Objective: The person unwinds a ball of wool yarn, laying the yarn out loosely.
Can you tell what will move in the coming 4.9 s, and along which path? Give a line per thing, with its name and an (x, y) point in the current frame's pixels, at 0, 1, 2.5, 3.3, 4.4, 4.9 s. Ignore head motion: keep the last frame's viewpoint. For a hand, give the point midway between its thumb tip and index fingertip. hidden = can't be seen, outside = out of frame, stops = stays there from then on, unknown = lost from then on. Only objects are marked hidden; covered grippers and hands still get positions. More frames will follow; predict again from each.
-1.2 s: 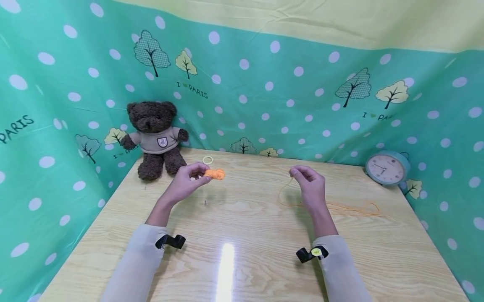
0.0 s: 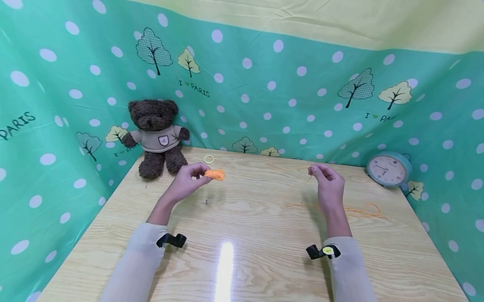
right hand: (311, 166) (333, 171) (367, 182) (380, 191) (400, 205) (390, 208)

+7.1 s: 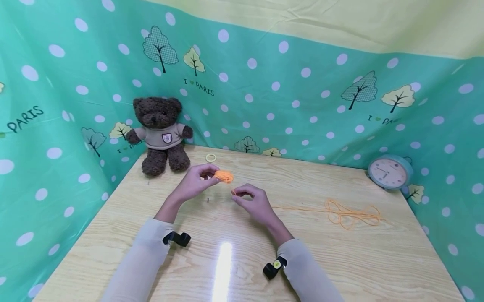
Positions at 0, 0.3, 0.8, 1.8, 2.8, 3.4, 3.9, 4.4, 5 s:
right hand: (229, 196) (238, 189) (260, 180) (272, 186) (274, 185) (283, 181) (295, 180) (313, 181) (328, 179)

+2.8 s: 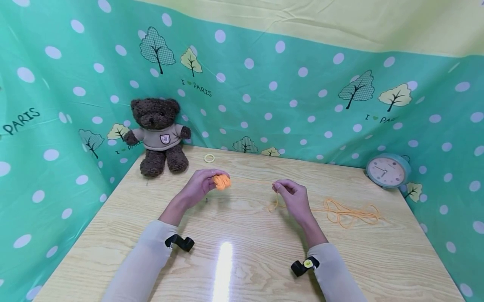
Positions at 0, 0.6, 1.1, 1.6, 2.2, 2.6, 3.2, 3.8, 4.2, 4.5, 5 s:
orange ball of wool yarn: (222, 181) (221, 183) (222, 182) (221, 182) (222, 180) (226, 178) (222, 175) (221, 174) (220, 173) stops
right hand: (272, 185) (281, 181) (293, 179) (311, 180) (326, 179) (340, 177) (356, 177) (368, 179) (375, 179) (384, 182) (400, 191)

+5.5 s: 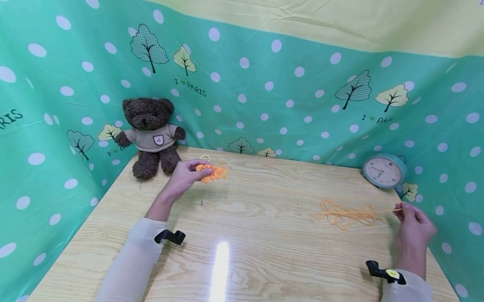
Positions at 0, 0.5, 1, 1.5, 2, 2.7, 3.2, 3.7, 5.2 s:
right hand: (404, 203) (394, 206) (364, 182) (302, 173) (253, 179) (235, 188) (246, 183) (266, 174) (317, 170)

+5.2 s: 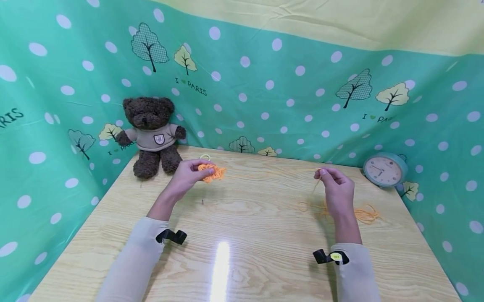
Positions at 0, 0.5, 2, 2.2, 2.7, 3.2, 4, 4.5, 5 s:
orange ball of wool yarn: (212, 173) (210, 171) (212, 173) (211, 173) (211, 171) (209, 170) (201, 169) (198, 167) (197, 166)
left hand: (210, 168) (209, 168) (210, 168) (210, 167) (210, 167) (209, 167) (206, 164) (202, 162) (200, 161)
right hand: (318, 169) (325, 168) (357, 170) (361, 173) (370, 178) (376, 183) (384, 189) (395, 201) (390, 207)

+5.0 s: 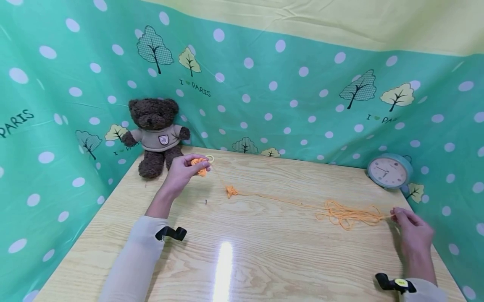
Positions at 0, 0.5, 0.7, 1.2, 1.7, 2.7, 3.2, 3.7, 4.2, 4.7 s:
orange ball of wool yarn: (200, 166) (202, 168) (202, 168) (204, 169) (204, 170) (210, 172) (211, 171) (213, 171) (209, 171) (203, 166)
right hand: (395, 208) (391, 204) (376, 194) (305, 180) (265, 185) (254, 193) (254, 196) (257, 191) (276, 185) (304, 184)

